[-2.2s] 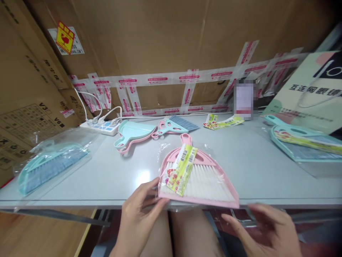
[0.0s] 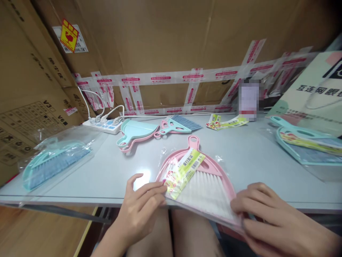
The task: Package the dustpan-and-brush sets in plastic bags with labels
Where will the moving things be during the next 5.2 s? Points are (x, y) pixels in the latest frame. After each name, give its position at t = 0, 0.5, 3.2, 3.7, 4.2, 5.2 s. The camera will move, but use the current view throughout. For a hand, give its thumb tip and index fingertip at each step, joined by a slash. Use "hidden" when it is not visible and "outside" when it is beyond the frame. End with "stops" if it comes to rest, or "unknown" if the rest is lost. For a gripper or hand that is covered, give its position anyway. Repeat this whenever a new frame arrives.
bagged pink dustpan-and-brush set: (198, 183) (196, 174) (315, 140) stops
teal dustpan: (137, 129) (137, 129) (122, 115) (198, 177) (195, 167) (193, 169)
teal brush with blue bristles: (180, 124) (180, 124) (180, 124) (180, 124) (181, 123) (197, 164)
left hand: (158, 197)/(167, 205) (160, 192)/(166, 196) (107, 123)/(103, 117) (173, 151)/(185, 145) (168, 131)/(165, 132) (181, 139)/(176, 133)
right hand: (241, 222)/(248, 237) (230, 193)/(246, 207) unknown

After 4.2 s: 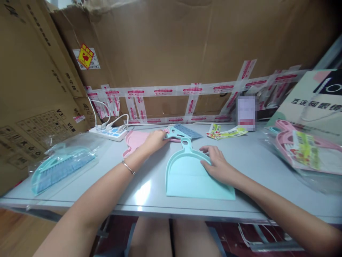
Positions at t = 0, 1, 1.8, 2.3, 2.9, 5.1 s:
teal dustpan: (196, 176) (193, 177) (198, 176) (195, 174) (197, 175) (170, 167)
teal brush with blue bristles: (182, 132) (196, 172) (195, 170) (193, 170) (197, 170) (170, 164)
green and yellow label card: (230, 133) (230, 133) (230, 133) (230, 133) (230, 133) (199, 167)
left hand: (169, 140)/(167, 140) (181, 148)/(176, 142) (182, 163)/(177, 161) (180, 163)/(175, 159) (185, 159)/(179, 159) (175, 144)/(172, 148)
right hand: (202, 160)/(199, 152) (203, 154)/(204, 157) (186, 147)/(193, 153) (185, 149)/(193, 153) (176, 134)/(182, 143) (203, 123)/(199, 121)

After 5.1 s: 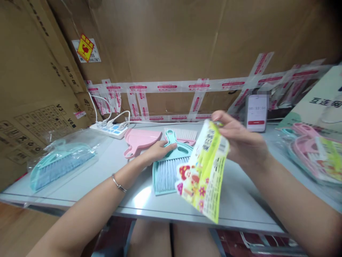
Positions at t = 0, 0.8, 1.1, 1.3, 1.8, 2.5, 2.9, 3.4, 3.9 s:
teal dustpan: (173, 168) (176, 156) (181, 141) (184, 144) (192, 140) (238, 119) (239, 144) (274, 153) (248, 195)
teal brush with blue bristles: (173, 166) (175, 153) (179, 140) (183, 143) (191, 139) (237, 118) (239, 142) (274, 151) (248, 193)
green and yellow label card: (206, 171) (177, 153) (178, 138) (182, 141) (191, 138) (239, 116) (238, 140) (279, 146) (250, 197)
clear plastic bag: hidden hidden hidden (79, 142) (84, 144) (137, 123) (151, 170) (178, 151) (178, 148)
left hand: (179, 144)/(175, 148) (177, 150)/(173, 139) (176, 134)/(171, 126) (181, 140)/(173, 131) (107, 143)/(103, 136) (121, 116)/(120, 117) (146, 141)/(147, 140) (145, 152)/(159, 159) (159, 158)/(157, 158)
right hand: (214, 124)/(209, 121) (189, 145)/(188, 139) (186, 134)/(186, 129) (182, 139)/(181, 133) (191, 136)/(192, 129) (236, 117)/(239, 109) (237, 138)/(240, 128) (274, 144)/(280, 134) (252, 193)/(245, 181)

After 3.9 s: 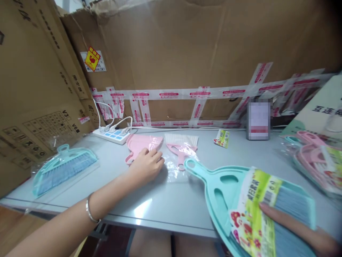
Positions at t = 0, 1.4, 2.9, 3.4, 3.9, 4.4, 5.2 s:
teal dustpan: (254, 208) (193, 194) (183, 173) (179, 175) (183, 184) (187, 200) (187, 195)
teal brush with blue bristles: (254, 206) (194, 190) (181, 169) (177, 171) (180, 180) (184, 193) (185, 189)
green and yellow label card: (256, 211) (192, 206) (181, 175) (178, 176) (182, 183) (191, 206) (192, 207)
clear plastic bag: (181, 157) (173, 166) (173, 160) (174, 165) (176, 177) (186, 208) (190, 214)
left hand: (161, 165)/(159, 165) (179, 174)/(173, 178) (168, 185)/(161, 164) (159, 183)/(153, 167) (161, 190)/(157, 176) (165, 213)/(157, 189) (158, 256)/(168, 224)
right hand: (257, 206)/(250, 193) (193, 188)/(186, 176) (196, 171)/(195, 164) (202, 179)/(197, 185) (205, 209)/(199, 188) (209, 224)/(212, 244) outside/(245, 254)

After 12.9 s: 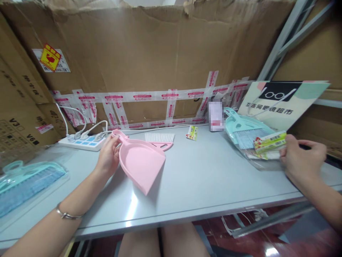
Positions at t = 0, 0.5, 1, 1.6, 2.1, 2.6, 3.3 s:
green and yellow label card: (270, 143) (255, 144) stops
pink dustpan: (141, 162) (130, 167) (127, 169) (123, 172) (148, 169) (152, 176) (157, 169)
pink brush with white bristles: (160, 141) (160, 141) (162, 151) (142, 164) (146, 160) (148, 166) (152, 161)
left hand: (122, 136)/(120, 136) (113, 134)/(118, 134) unknown
right hand: (285, 132)/(303, 141) (181, 141)/(181, 140) (173, 152)/(170, 154) (150, 145)/(150, 150) (150, 145)/(154, 146) (150, 148)/(157, 158) (155, 145)/(162, 154)

